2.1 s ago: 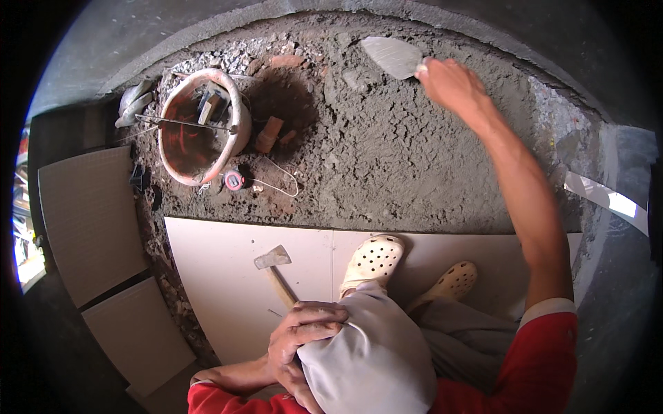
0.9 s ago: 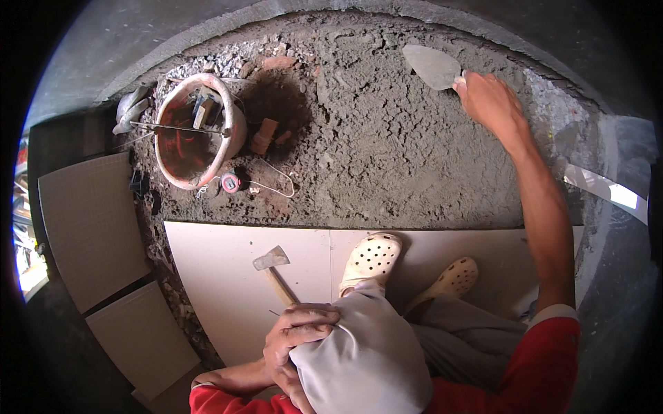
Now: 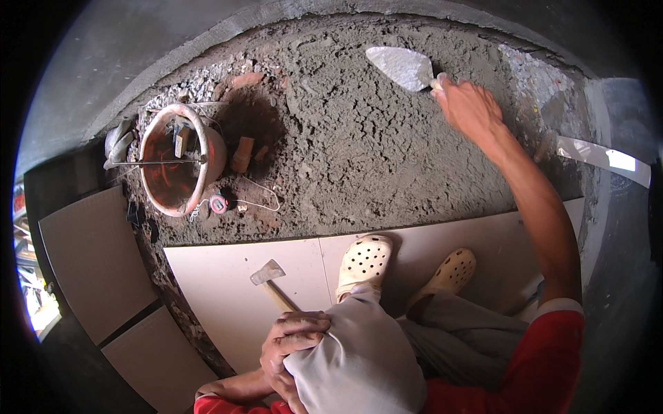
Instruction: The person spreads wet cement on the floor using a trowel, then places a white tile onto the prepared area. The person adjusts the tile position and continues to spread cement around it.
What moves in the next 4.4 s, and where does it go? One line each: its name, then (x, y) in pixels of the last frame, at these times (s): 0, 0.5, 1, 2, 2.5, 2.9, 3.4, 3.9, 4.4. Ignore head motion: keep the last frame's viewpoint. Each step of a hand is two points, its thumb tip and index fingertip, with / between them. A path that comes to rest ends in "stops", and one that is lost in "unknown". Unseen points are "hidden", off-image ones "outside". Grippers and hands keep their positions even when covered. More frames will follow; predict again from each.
pointed steel trowel with wooden handle: (410, 71) (435, 57) (379, 38) (453, 70) (493, 96) (567, 249) (518, 375) (470, 374) (451, 359)
left hand: (316, 372)/(314, 339) (309, 382)/(307, 342) (313, 374)/(308, 345) (308, 351)/(302, 338) (307, 366)/(307, 330) (367, 344)/(391, 293) (376, 206)/(423, 214) (593, 271)/(578, 224) (547, 317)/(536, 293)
right hand: (438, 93)/(446, 83) (451, 67)/(464, 74) (392, 26)/(406, 36) (476, 86)/(482, 85) (517, 119)/(524, 117) (571, 302)/(581, 289) (501, 401)/(498, 403) (460, 401)/(459, 403) (446, 390)/(436, 392)

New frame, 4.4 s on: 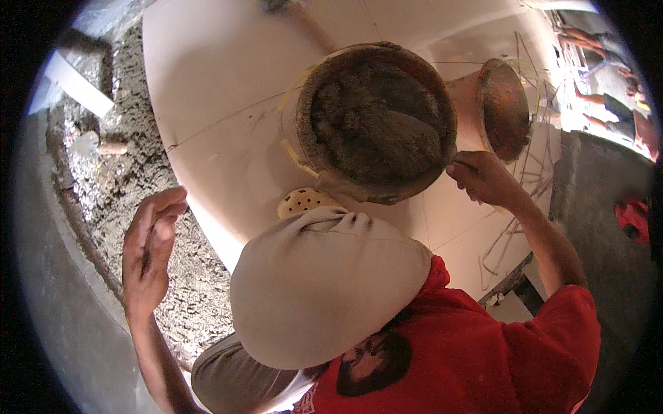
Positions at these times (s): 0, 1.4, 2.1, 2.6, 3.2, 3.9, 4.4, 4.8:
pointed steel trowel with wooden handle: (406, 143) (400, 138) (400, 138) (400, 138) (420, 113) (410, 135) (440, 86) (411, 29)
left hand: (165, 226)/(177, 195) (175, 173)/(169, 159) (167, 179)/(162, 170) (156, 191)/(152, 182) (161, 213)/(155, 204) (161, 215)/(156, 206) (197, 258)/(191, 250) (263, 293)/(252, 288)

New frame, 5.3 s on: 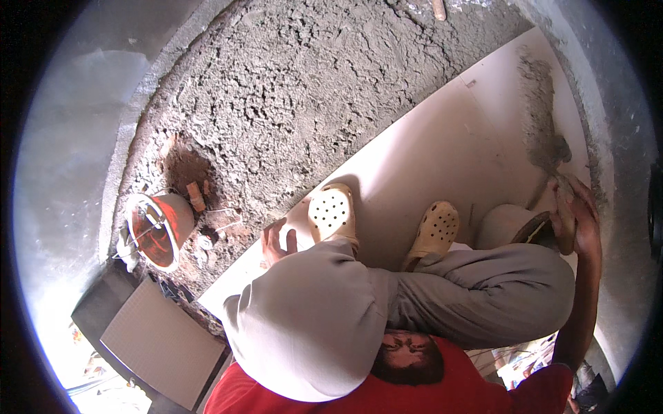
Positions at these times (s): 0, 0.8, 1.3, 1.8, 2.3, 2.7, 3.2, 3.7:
pointed steel trowel with wooden handle: (546, 140) (405, 70) (309, 76) (308, 88) (315, 65) (303, 20) (324, 8) (331, 13)
left hand: (297, 230)/(286, 218) (293, 249)/(267, 237) (302, 253)/(273, 238) stops
right hand: (572, 196)/(575, 175) (467, 112)/(449, 118) (327, 94)/(320, 116) (310, 97)/(330, 103) (327, 65)/(330, 53) (306, 22)/(322, 21) (325, 11)/(341, 9) (326, 18)/(335, 32)

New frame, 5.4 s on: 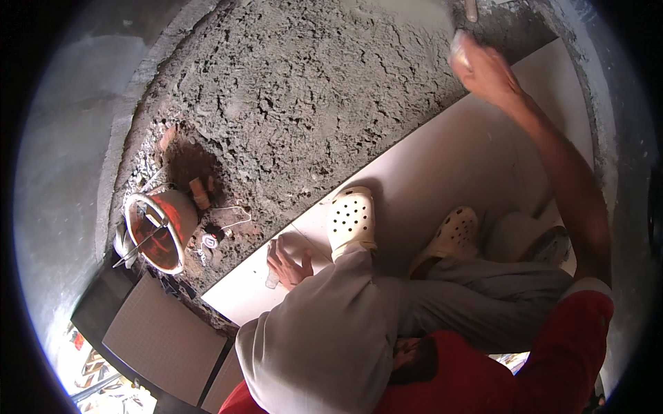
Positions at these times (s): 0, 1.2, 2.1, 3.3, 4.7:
pointed steel trowel with wooden handle: (425, 14) (535, 278) hidden hidden hidden
left hand: (306, 251)/(281, 238) (250, 329)/(239, 309) outside outside unknown
right hand: (451, 51)/(454, 36) (523, 301)/(530, 294) (604, 302)/(597, 289) unknown

